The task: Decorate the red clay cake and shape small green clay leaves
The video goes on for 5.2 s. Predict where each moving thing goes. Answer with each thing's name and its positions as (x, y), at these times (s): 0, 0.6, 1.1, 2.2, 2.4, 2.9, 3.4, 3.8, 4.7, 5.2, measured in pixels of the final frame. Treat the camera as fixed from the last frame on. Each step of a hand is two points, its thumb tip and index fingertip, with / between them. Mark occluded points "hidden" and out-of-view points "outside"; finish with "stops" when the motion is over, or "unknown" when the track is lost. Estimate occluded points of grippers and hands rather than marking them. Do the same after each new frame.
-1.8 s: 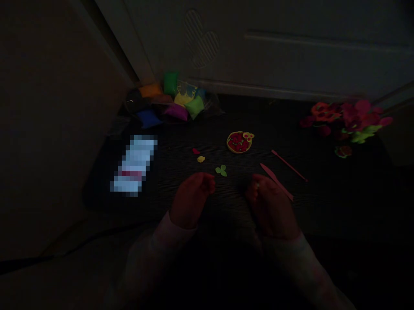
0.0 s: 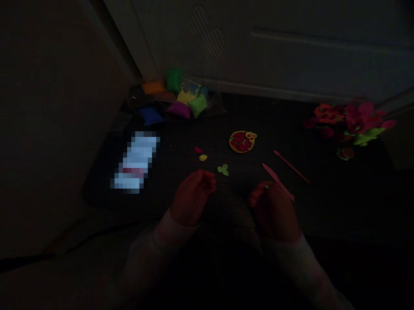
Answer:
small green clay piece: (267, 186) hidden hidden hidden (252, 189) (258, 190) (254, 187) (257, 191) (255, 189) (243, 188)
right hand: (271, 183)/(261, 187) (262, 189)/(263, 191) (254, 191)/(258, 193) (249, 190)/(250, 187) (246, 191)/(249, 185) (259, 185)/(251, 193) (253, 186)/(248, 184) (256, 189)/(253, 194) (254, 187)/(247, 190) (244, 191)/(243, 188)

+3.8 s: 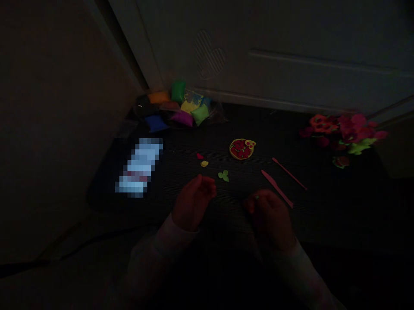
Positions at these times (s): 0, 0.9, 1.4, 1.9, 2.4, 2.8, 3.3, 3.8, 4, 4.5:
small green clay piece: (257, 197) (255, 195) (243, 194) (246, 192) hidden hidden hidden hidden (248, 193) (247, 193)
right hand: (256, 195)/(253, 200) (254, 193)/(247, 196) (244, 196)/(243, 193) (250, 206)/(248, 192) (248, 209)/(247, 192) (246, 208)/(246, 192) (248, 209)/(247, 192) (245, 211)/(243, 194) stops

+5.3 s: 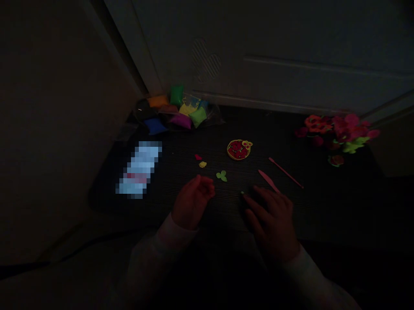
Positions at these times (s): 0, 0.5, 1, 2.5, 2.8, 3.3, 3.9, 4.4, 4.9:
right hand: (247, 209)/(244, 197) (242, 208)/(241, 193) (240, 211)/(239, 194) (237, 210)/(237, 192) (246, 205)/(245, 188) (242, 205)/(244, 188) (243, 205)/(246, 187) (244, 205)/(245, 188) (242, 205)/(242, 189)

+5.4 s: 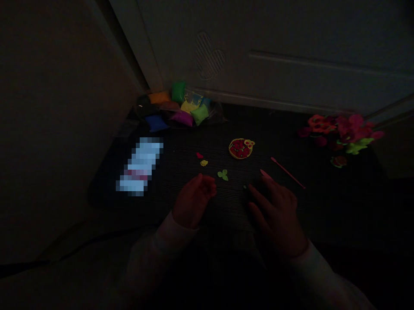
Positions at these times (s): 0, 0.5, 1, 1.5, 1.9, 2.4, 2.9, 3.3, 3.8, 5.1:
right hand: (252, 202)/(249, 187) (245, 204)/(244, 186) (241, 205)/(242, 187) (240, 205)/(241, 187) (248, 205)/(247, 186) (244, 204)/(242, 188) (243, 204)/(241, 188) (242, 203)/(240, 187) (243, 203)/(240, 188) (248, 203)/(242, 189)

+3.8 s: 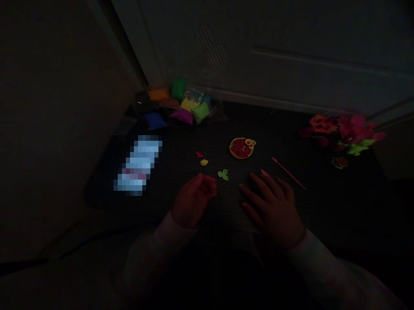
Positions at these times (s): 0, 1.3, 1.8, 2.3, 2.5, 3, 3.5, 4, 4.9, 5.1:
small green clay piece: hidden (244, 186) (234, 199) (235, 202) (238, 203) (237, 200) (234, 200) (233, 199) stops
left hand: (202, 173)/(210, 179) (208, 176)/(212, 181) (232, 202)/(235, 200) (233, 201)/(235, 200) (233, 204)/(237, 203) (232, 205)/(236, 202) (229, 202)/(232, 200) (228, 201)/(231, 199) (229, 204)/(229, 197) (226, 201)/(228, 199)
right hand: (243, 203)/(240, 188) (248, 203)/(243, 189) (242, 217)/(233, 202) (247, 216)/(244, 205) (239, 209)/(237, 205) (239, 204)/(237, 203) (239, 203)/(237, 202) (236, 203)/(235, 201) (235, 202)/(233, 204) (234, 202)/(231, 203)

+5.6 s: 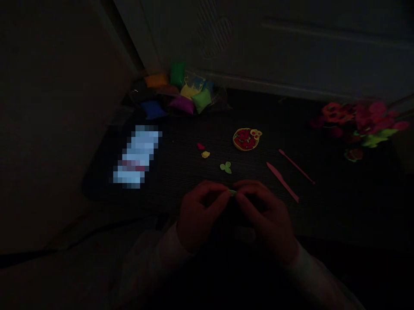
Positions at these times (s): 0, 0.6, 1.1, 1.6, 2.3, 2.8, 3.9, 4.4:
small green clay piece: (232, 192) (230, 191) (231, 192) (230, 191) (229, 191) (228, 192) (228, 190) (222, 184)
left hand: (227, 194)/(229, 193) (231, 195)/(232, 190) (232, 193)/(230, 191) (231, 192)/(229, 191) (233, 193)/(231, 192) (232, 193)/(230, 193) (220, 191)/(222, 185) (214, 190)/(218, 184)
right hand: (238, 195)/(235, 197) (238, 194)/(235, 197) (236, 198)/(235, 194) (237, 198)/(234, 195) (237, 198)/(234, 195) (239, 198)/(234, 196) (234, 190)/(231, 189) (236, 175)/(232, 173)

